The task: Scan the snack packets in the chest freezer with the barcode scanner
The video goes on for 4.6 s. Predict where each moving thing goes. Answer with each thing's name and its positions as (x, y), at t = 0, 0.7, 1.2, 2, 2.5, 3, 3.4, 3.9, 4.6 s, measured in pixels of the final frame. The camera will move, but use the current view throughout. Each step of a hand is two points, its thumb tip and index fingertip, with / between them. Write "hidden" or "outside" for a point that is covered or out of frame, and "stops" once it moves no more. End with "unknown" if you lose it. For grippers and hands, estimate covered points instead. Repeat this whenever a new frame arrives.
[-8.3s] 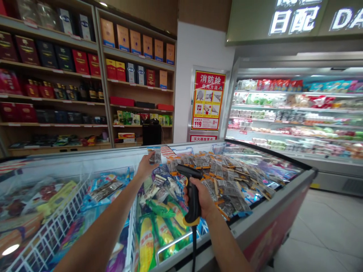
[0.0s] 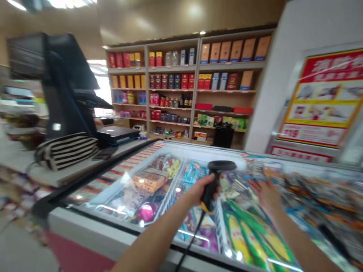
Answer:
black and yellow barcode scanner: (213, 184) (218, 177) (205, 172) (216, 177) (213, 179) (212, 179) (209, 179) (209, 182) (205, 179)
blue-edged snack packet: hidden (250, 166) (239, 160) (245, 163) (245, 176) (241, 176) (250, 168) (253, 169) (244, 167)
left hand: (214, 175)/(220, 184) (225, 170)/(225, 179) (212, 168)/(209, 175) (224, 171)/(223, 179) (219, 171)/(218, 182) (220, 172)/(216, 182) (218, 173)/(214, 182) (218, 176)/(214, 185) (214, 173)/(209, 183)

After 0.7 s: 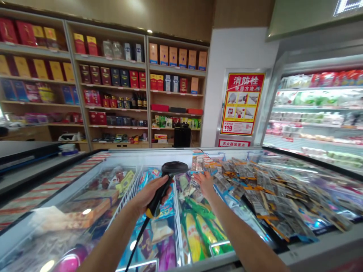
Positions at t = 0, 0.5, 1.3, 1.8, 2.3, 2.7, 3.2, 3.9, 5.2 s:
black and yellow barcode scanner: (163, 186) (148, 184) (162, 186) (159, 189) (158, 189) (154, 190) (154, 194) (148, 192) (152, 192)
blue-edged snack packet: (198, 162) (188, 159) (193, 160) (194, 173) (191, 173) (198, 164) (200, 165) (192, 165) (191, 169)
left hand: (169, 176)/(170, 185) (155, 177)/(154, 185) (169, 177)/(169, 185) (165, 178)/(166, 189) (165, 179)/(163, 190) (163, 181)/(161, 192) (163, 184)/(161, 195) (158, 182)/(155, 194) (161, 181)/(160, 192)
right hand: (198, 171)/(201, 172) (190, 168)/(193, 169) (194, 169)/(196, 171) (197, 174)/(201, 175) (193, 180)/(200, 177) (200, 170)/(202, 168) (203, 169)/(204, 165) (197, 167)/(197, 166) (194, 169)/(195, 168)

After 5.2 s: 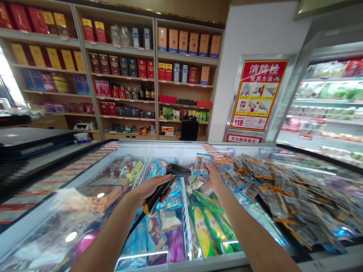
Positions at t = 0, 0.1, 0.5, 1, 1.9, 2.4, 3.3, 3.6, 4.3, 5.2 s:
black and yellow barcode scanner: (163, 186) (163, 185) (166, 186) (168, 187) (166, 185) (143, 175) (107, 185) (137, 183) (164, 195) (172, 197)
blue-edged snack packet: (202, 164) (204, 165) (210, 161) (208, 162) (204, 164) (201, 165) (168, 168) stops
blue-edged snack packet: hidden hidden hidden hidden hidden hidden hidden (230, 173) (209, 168) (210, 169)
left hand: (173, 175)/(171, 186) (173, 175)/(171, 186) (175, 175)/(173, 186) (176, 175)/(176, 186) (173, 172)/(174, 182) (154, 164)/(150, 175) (125, 174)/(119, 184) (147, 170)/(146, 180) (172, 183)/(170, 196) (179, 181)/(179, 193)
right hand: (205, 164)/(205, 163) (206, 164)/(206, 161) (212, 162)/(213, 158) unknown

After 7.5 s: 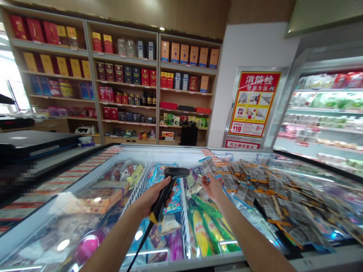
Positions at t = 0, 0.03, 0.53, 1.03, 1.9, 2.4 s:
black and yellow barcode scanner: (166, 190) (166, 189) (166, 188) (161, 184) (93, 197) hidden
blue-edged snack packet: (206, 168) (206, 167) (207, 169) (206, 168) (172, 173) (175, 170)
left hand: (170, 177)/(173, 189) (169, 177)/(172, 188) (169, 175)/(174, 184) (163, 171)/(167, 181) (107, 180)/(104, 197) unknown
right hand: (205, 172)/(206, 176) (205, 172)/(206, 176) (203, 173)/(205, 174) (201, 175)/(203, 176) (174, 171)/(174, 174) (215, 174)/(216, 174)

